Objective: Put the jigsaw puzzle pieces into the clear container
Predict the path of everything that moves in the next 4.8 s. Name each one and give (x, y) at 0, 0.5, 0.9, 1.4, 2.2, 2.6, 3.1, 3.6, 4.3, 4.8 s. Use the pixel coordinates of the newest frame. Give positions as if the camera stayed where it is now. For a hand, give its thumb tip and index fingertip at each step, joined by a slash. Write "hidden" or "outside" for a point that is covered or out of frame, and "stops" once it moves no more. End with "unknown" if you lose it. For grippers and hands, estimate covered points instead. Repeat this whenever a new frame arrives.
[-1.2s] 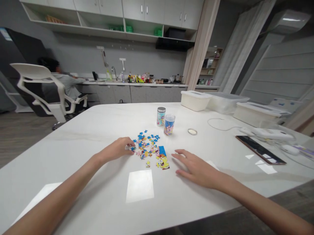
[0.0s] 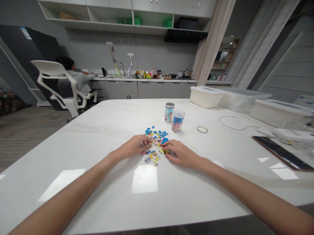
left hand: (152, 146)/(151, 147) (149, 146)/(150, 148) (147, 150)/(147, 149) (152, 156)/(150, 157) (153, 157)/(153, 157) (155, 151)/(156, 149) (157, 145)/(156, 146) (159, 143)/(156, 142) (155, 139)/(150, 137) (139, 140)/(135, 133)
right hand: (166, 155)/(161, 152) (175, 152)/(163, 148) (171, 151)/(164, 148) (172, 151)/(168, 152) (171, 146)/(169, 146) (171, 144)/(170, 145) (157, 141)/(162, 141) (159, 143)/(163, 142) (162, 140)/(166, 140) (170, 142)/(169, 142)

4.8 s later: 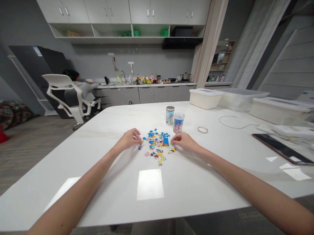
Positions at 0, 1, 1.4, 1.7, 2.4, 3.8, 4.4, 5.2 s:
left hand: (144, 143)/(139, 137) (145, 148)/(144, 147) (143, 143)/(144, 144) (157, 154)/(157, 152) (165, 154)/(163, 157) (163, 147)/(158, 150) (161, 145)/(158, 148) (166, 144)/(160, 151)
right hand: (172, 143)/(171, 144) (171, 153)/(172, 152) (172, 151)/(169, 151) (172, 151)/(168, 151) (168, 153)/(167, 153) (164, 144)/(169, 138) stops

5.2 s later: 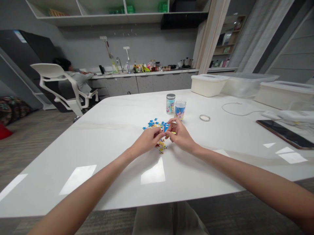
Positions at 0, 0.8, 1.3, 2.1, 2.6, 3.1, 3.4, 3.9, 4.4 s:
left hand: (166, 133)/(160, 140) (161, 133)/(160, 139) (167, 139)/(162, 144) (149, 131)/(146, 130) (141, 127)/(141, 129) (159, 143)/(160, 144) (162, 147)/(164, 145) (165, 144)/(167, 141) (166, 148)/(168, 148)
right hand: (164, 134)/(169, 125) (163, 132)/(166, 126) (162, 139)/(165, 141) (176, 129)/(173, 131) (176, 129)/(171, 128) (171, 139)/(170, 139) (171, 142)/(167, 135) (171, 142)/(167, 137) (170, 141)/(167, 138)

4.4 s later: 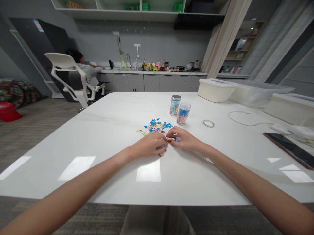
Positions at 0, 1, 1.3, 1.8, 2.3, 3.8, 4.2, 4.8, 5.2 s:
left hand: (165, 148)/(167, 148) (165, 143)/(169, 141) (165, 141)/(168, 137) (161, 135)/(163, 136) (155, 134)/(157, 133) (160, 135)/(161, 137) (155, 135)/(159, 136) (168, 151)/(168, 150) (167, 150)/(168, 149)
right hand: (171, 142)/(167, 138) (169, 139)/(168, 133) (168, 139)/(168, 131) (170, 145)/(169, 143) (172, 143)/(174, 143) (170, 139)/(169, 139) (170, 137)/(167, 136) (172, 148)/(171, 148) (171, 148)/(169, 146)

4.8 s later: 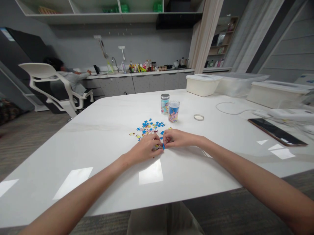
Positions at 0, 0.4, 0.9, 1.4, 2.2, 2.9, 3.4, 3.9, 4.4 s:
colorful jigsaw puzzle pieces: (154, 134) (154, 133) (154, 132) (152, 137) (155, 138) (152, 139) stops
left hand: (163, 150)/(163, 149) (162, 149)/(163, 148) (159, 146)/(161, 148) (146, 132)/(146, 131) (153, 142)/(153, 131) (146, 131)/(148, 129) (145, 136)/(142, 126) (140, 137)/(137, 129) (132, 134)/(134, 130)
right hand: (166, 147)/(166, 147) (165, 147)/(163, 145) (165, 147)/(165, 145) (166, 139)/(164, 140) (157, 144)/(160, 129) (161, 138)/(156, 137) (156, 138)/(150, 137) (153, 136)/(151, 135) (152, 129)/(147, 129)

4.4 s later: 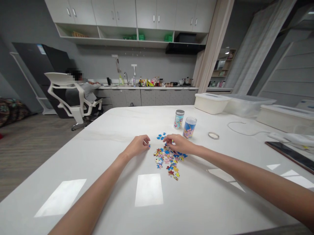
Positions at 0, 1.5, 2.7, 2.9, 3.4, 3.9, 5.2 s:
left hand: (148, 147)/(150, 143) (151, 154)/(153, 148) (149, 152)/(155, 150) (152, 152)/(154, 148) (156, 142)/(154, 143) (164, 143)/(159, 143) (163, 142)/(162, 141)
right hand: (168, 144)/(163, 143) (163, 153)/(160, 154) (164, 151)/(161, 152) (164, 151)/(159, 149) (176, 137)/(171, 131) (184, 128)/(189, 120) (183, 129)/(188, 122)

